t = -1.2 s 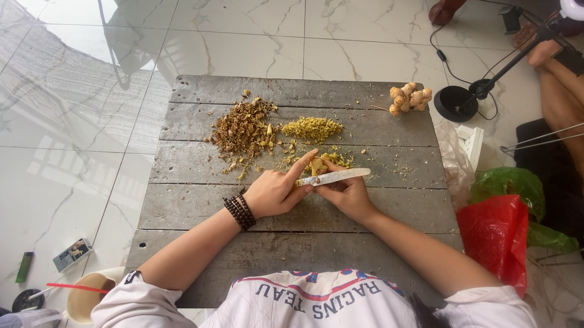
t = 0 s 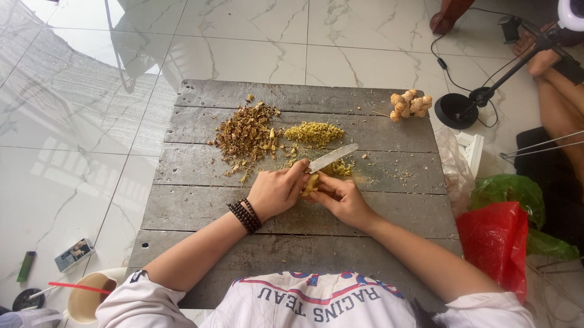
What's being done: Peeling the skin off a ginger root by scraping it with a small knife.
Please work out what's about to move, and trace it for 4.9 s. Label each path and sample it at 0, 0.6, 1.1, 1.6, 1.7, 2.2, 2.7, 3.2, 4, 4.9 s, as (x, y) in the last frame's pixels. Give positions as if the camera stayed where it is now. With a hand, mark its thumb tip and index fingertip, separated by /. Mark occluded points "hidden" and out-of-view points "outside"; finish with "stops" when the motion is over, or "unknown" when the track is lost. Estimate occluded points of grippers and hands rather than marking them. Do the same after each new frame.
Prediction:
small knife with yellow handle: (322, 163) (310, 146) (272, 121) (324, 173) (326, 183) (325, 177) (328, 174) (318, 173) (321, 165) (310, 148)
partly peeled ginger piece: (312, 182) (312, 175) (319, 171) (331, 165) (327, 169) (324, 169) (324, 167) (312, 169) (317, 164) (317, 179)
left hand: (306, 180)/(309, 161) (304, 172)/(297, 162) (271, 148)/(248, 116) (301, 185)/(308, 155) (305, 193)/(312, 160) (305, 188)/(317, 157) (302, 183)/(317, 152) (296, 186)/(306, 155) (302, 182)/(308, 156) (293, 176)/(302, 157)
right hand: (309, 194)/(306, 178) (319, 182)/(314, 165) (328, 176)/(319, 161) (332, 176)/(328, 179) (330, 180)/(319, 174) (324, 178)/(315, 182) (324, 182)/(326, 192) (310, 180)/(309, 180) (315, 174)/(311, 178) (318, 181)/(308, 184)

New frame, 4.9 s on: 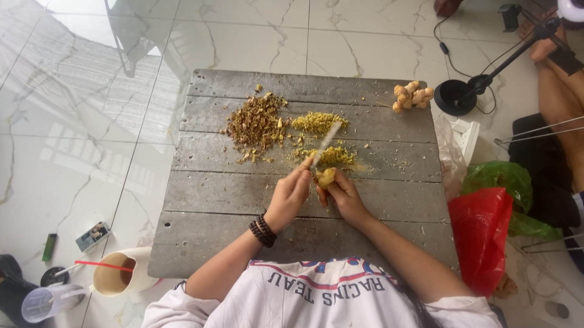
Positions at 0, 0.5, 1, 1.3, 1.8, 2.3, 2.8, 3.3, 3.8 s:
small knife with yellow handle: (321, 151) (313, 153) (263, 134) (277, 138) (327, 173) (325, 170) (319, 158) (332, 169) (329, 166)
partly peeled ginger piece: (326, 178) (319, 178) (315, 171) (316, 168) (322, 171) (316, 168) (317, 171) (326, 164) (323, 166)
left hand: (305, 176)/(314, 159) (314, 178)/(310, 184) (277, 154)/(276, 156) (282, 157)/(252, 130) (309, 187)/(315, 158) (309, 184)/(312, 158) (303, 176)/(308, 160) (314, 188)/(320, 164) (312, 185)/(315, 161)
right hand: (327, 179)/(318, 182) (324, 180)/(316, 173) (321, 179)/(315, 177) (322, 178)/(316, 174) (323, 179)/(317, 176) (324, 176)/(319, 177) (324, 176)/(317, 174) (320, 182)/(317, 168) (321, 179)/(319, 169)

